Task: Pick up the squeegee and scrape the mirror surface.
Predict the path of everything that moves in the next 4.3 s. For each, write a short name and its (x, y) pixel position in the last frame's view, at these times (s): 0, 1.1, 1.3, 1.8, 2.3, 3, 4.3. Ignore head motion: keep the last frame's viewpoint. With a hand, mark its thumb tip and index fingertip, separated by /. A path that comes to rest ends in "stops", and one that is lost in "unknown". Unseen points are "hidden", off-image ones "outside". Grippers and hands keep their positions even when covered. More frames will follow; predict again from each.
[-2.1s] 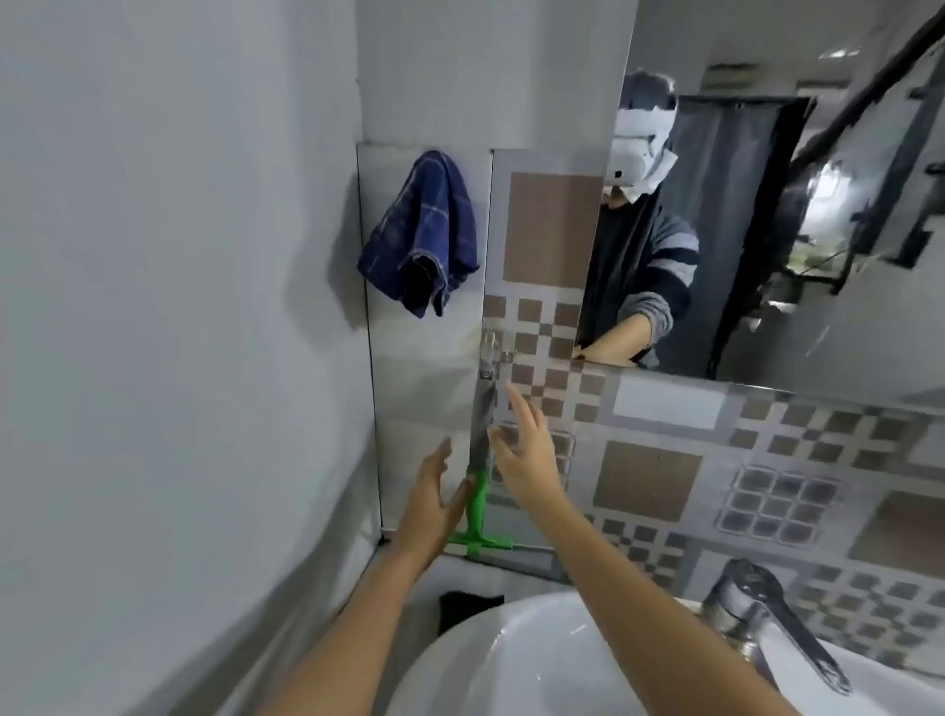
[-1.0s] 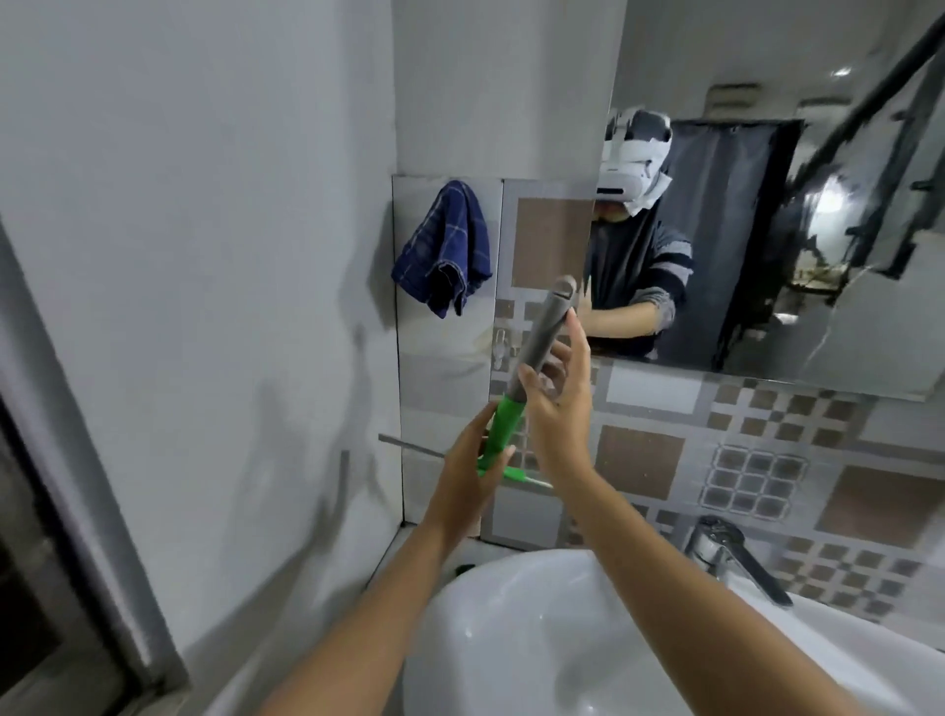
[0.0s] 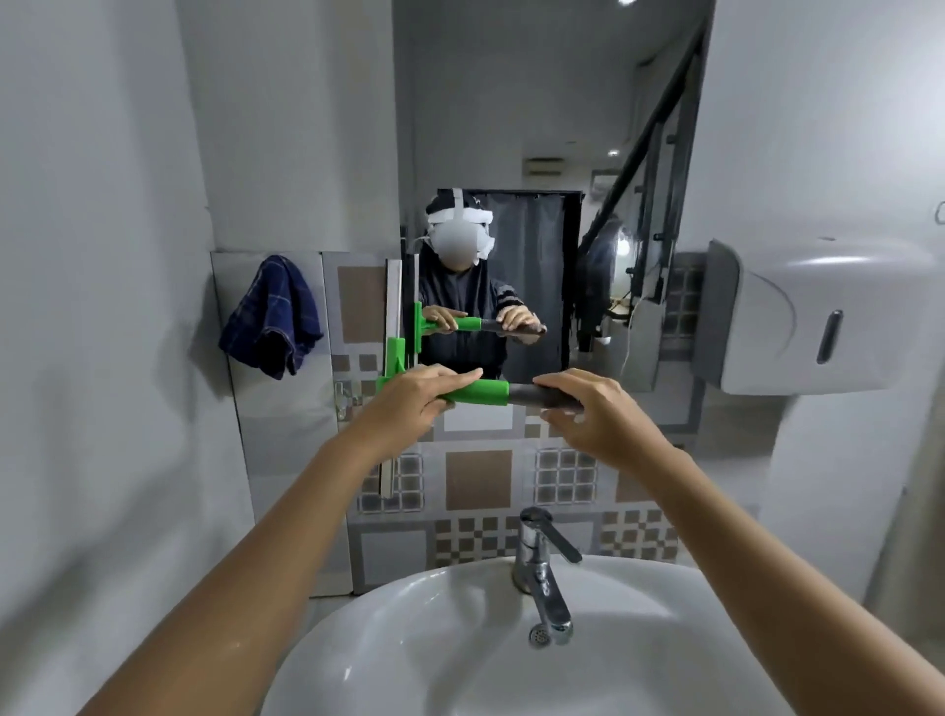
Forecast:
green and gray squeegee: (490, 393) (521, 11) (498, 4) (481, 5) (489, 6) (529, 15) (688, 123)
left hand: (447, 393)/(478, 354) (490, 175)/(461, 133) (477, 205)/(443, 153) (465, 219)/(433, 162) (466, 220)/(435, 161) (465, 222)/(433, 165) (466, 221)/(433, 171)
right hand: (544, 413)/(533, 378) (526, 24)/outside (505, 15)/outside (487, 13)/outside (495, 13)/outside (537, 22)/outside (684, 143)/(684, 132)

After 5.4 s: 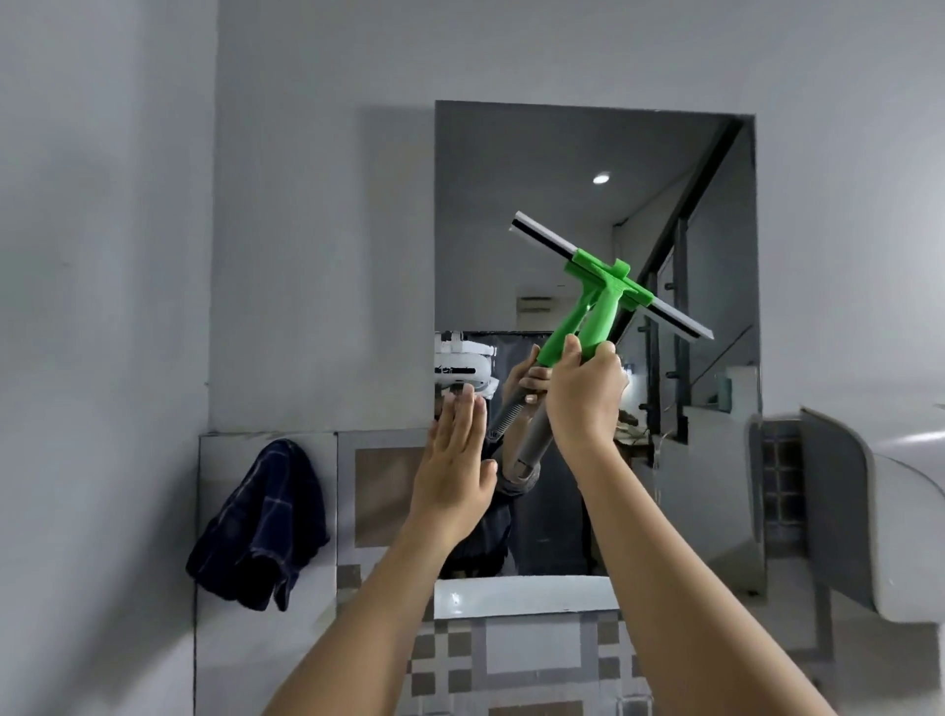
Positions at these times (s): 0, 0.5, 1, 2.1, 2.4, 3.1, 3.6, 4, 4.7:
green and gray squeegee: (595, 337) (544, 351) (575, 361) (716, 373) (747, 398) (701, 485) (606, 456) (563, 459) (595, 449)
left hand: (492, 453)/(476, 390) (499, 454)/(476, 393) (519, 479)/(483, 419) (511, 476)/(463, 428) (513, 485)/(468, 430) (511, 492)/(473, 431) (502, 516)/(472, 444) (499, 519)/(474, 455) (524, 551)/(479, 507)
right hand: (583, 332)/(581, 352) (532, 356)/(547, 363) (579, 377)/(597, 345) (719, 384)/(719, 344) (752, 408)/(753, 372) (680, 487)/(681, 510) (586, 449)/(579, 480) (547, 467)/(568, 462) (604, 469)/(613, 425)

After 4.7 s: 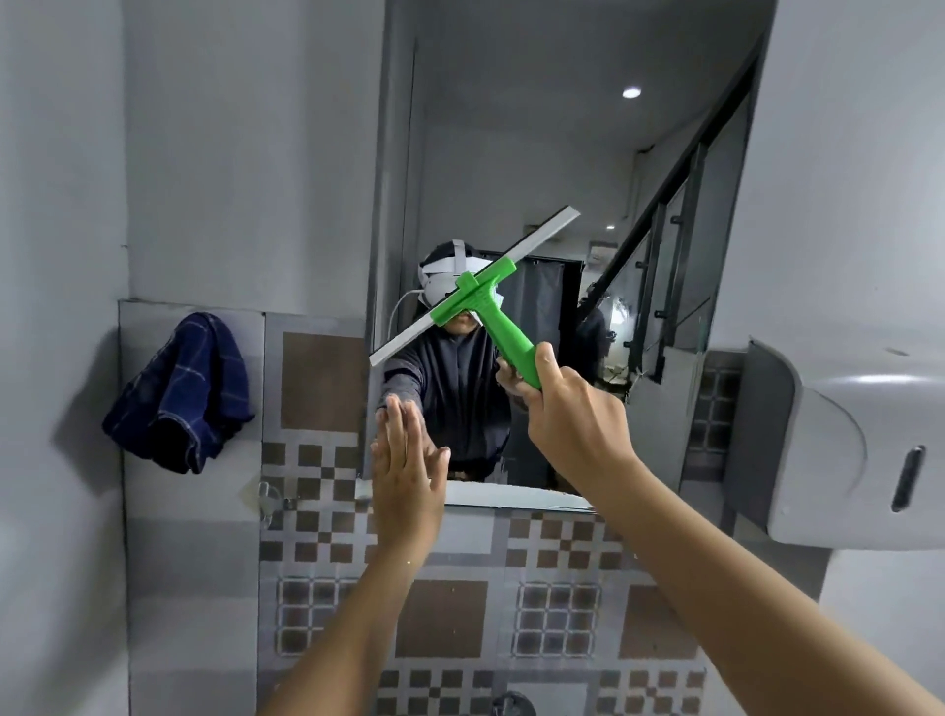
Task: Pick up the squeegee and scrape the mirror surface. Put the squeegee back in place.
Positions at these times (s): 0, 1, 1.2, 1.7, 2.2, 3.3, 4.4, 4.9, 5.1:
green and gray squeegee: (520, 353) (652, 420) (656, 434) (634, 482) (514, 512) (406, 608) (513, 641) (536, 599) (523, 591)
left hand: (445, 447)/(406, 402) (433, 451)/(409, 399) (423, 409)/(406, 359) (419, 330)/(409, 270) (404, 329)/(403, 271) (391, 383)/(382, 327) (414, 467)/(403, 403) (489, 580)/(502, 502) (462, 576)/(494, 514)
right hand: (524, 373)/(544, 331) (653, 459)/(664, 413) (651, 474)/(671, 436) (623, 504)/(650, 484) (502, 507)/(494, 527) (402, 629)/(435, 601) (511, 648)/(528, 629) (536, 597)/(522, 529) (541, 584)/(511, 519)

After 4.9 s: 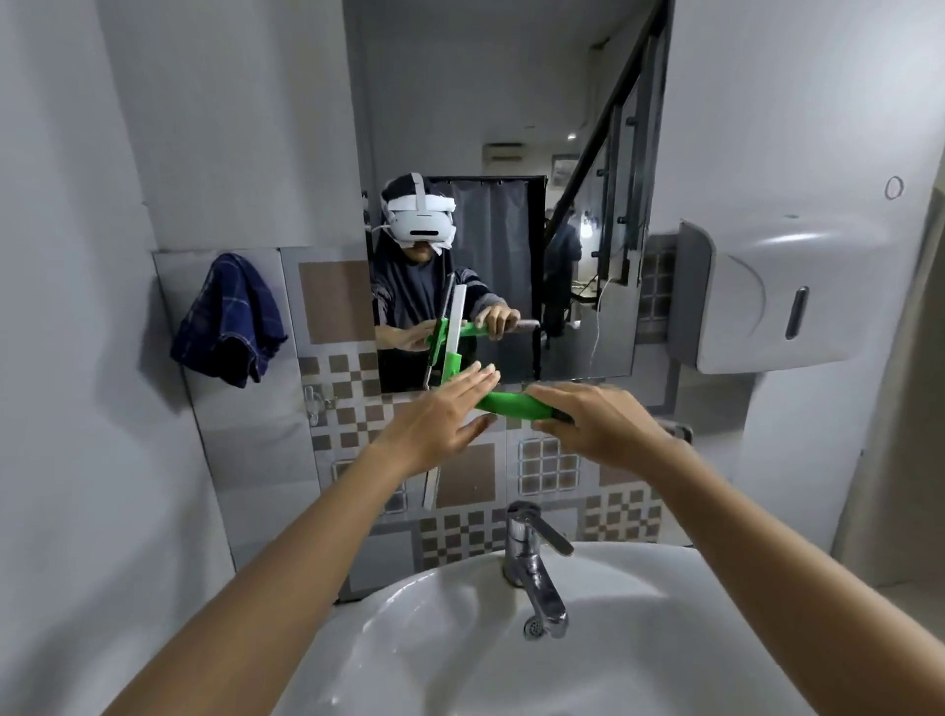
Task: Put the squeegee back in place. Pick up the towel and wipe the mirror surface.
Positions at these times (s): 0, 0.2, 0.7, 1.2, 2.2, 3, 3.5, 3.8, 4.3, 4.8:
green and gray squeegee: (529, 406) (519, 400) (453, 343) (334, 390) (305, 529) (317, 511) stops
blue plaid towel: (229, 320) (229, 320) (229, 320) (229, 320) (229, 320) (229, 320) (229, 320) (231, 315) (271, 307) (383, 358)
left hand: (496, 411)/(498, 363) (477, 411)/(494, 368) (422, 397)/(419, 348) (326, 437)/(316, 395) (316, 577)/(294, 529) (305, 545)/(296, 514) (184, 308)/(171, 282) (213, 299)/(207, 265) (235, 289)/(216, 241) (359, 327)/(363, 289)
right hand: (529, 414)/(515, 376) (531, 402)/(506, 367) (467, 342)/(486, 288) (332, 370)/(378, 312) (302, 526)/(320, 466) (315, 510)/(327, 462) (244, 313)/(256, 289) (223, 303)/(242, 278) (275, 239)/(250, 234) (403, 283)/(374, 273)

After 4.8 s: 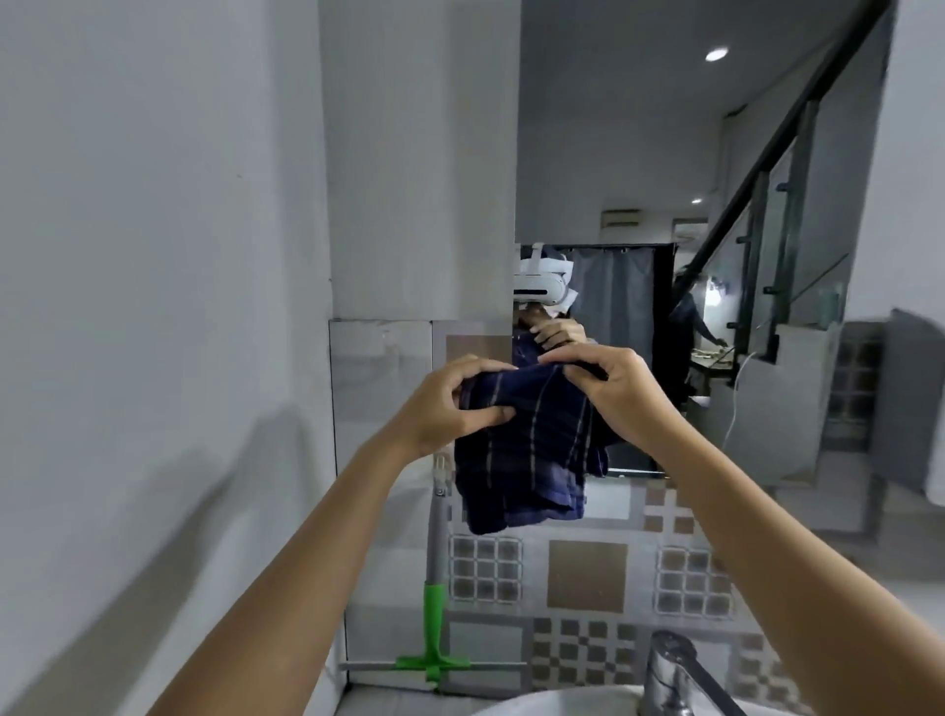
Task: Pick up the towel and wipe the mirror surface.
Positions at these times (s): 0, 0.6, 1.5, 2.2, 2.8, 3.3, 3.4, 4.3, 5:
blue plaid towel: (529, 443) (648, 366) (650, 144) (660, 35) (797, 108) (631, 119) (596, 118) (798, 225) (583, 205)
left hand: (511, 411)/(517, 371) (647, 308)/(645, 285) (552, 155)/(540, 120) (564, 219)/(541, 169) (568, 237)/(539, 192) (563, 284)/(542, 231) (564, 288)/(543, 236) (574, 298)/(543, 248) (568, 347)/(537, 298)
right hand: (558, 367)/(531, 356) (703, 313)/(680, 295) (606, 125)/(657, 74) (614, 39)/outside (762, 71)/(830, 35) (580, 104)/(623, 52) (539, 126)/(559, 66) (754, 201)/(814, 164) (541, 229)/(543, 178)

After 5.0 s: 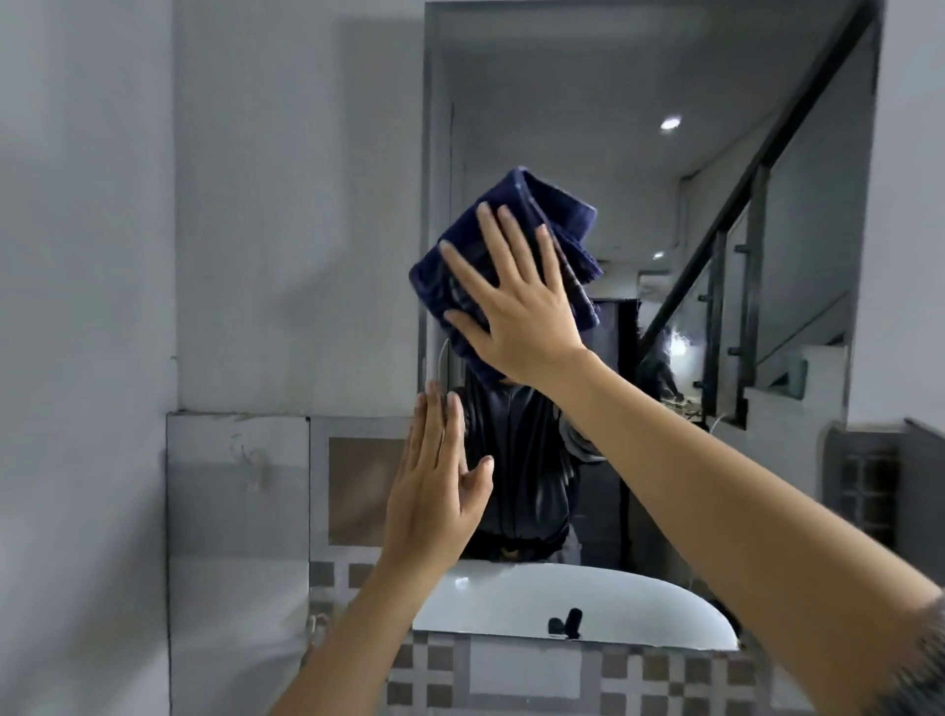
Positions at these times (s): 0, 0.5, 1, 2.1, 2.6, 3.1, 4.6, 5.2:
blue plaid towel: (506, 273) (734, 329) (729, 448) (781, 382) (728, 505) (501, 469) (541, 584) (744, 614)
left hand: (491, 460)/(450, 391) (499, 475)/(451, 409) (493, 516)/(449, 447) (504, 538)/(437, 470) (461, 407)/(422, 355) (454, 365)/(420, 300) (470, 442)/(430, 389) (655, 600)/(641, 548)
right hand: (453, 302)/(455, 237) (670, 357)/(670, 291) (667, 413)/(733, 374) (724, 411)/(733, 331) (664, 468)/(731, 431) (435, 499)/(444, 435) (514, 638)/(478, 599) (685, 635)/(702, 570)

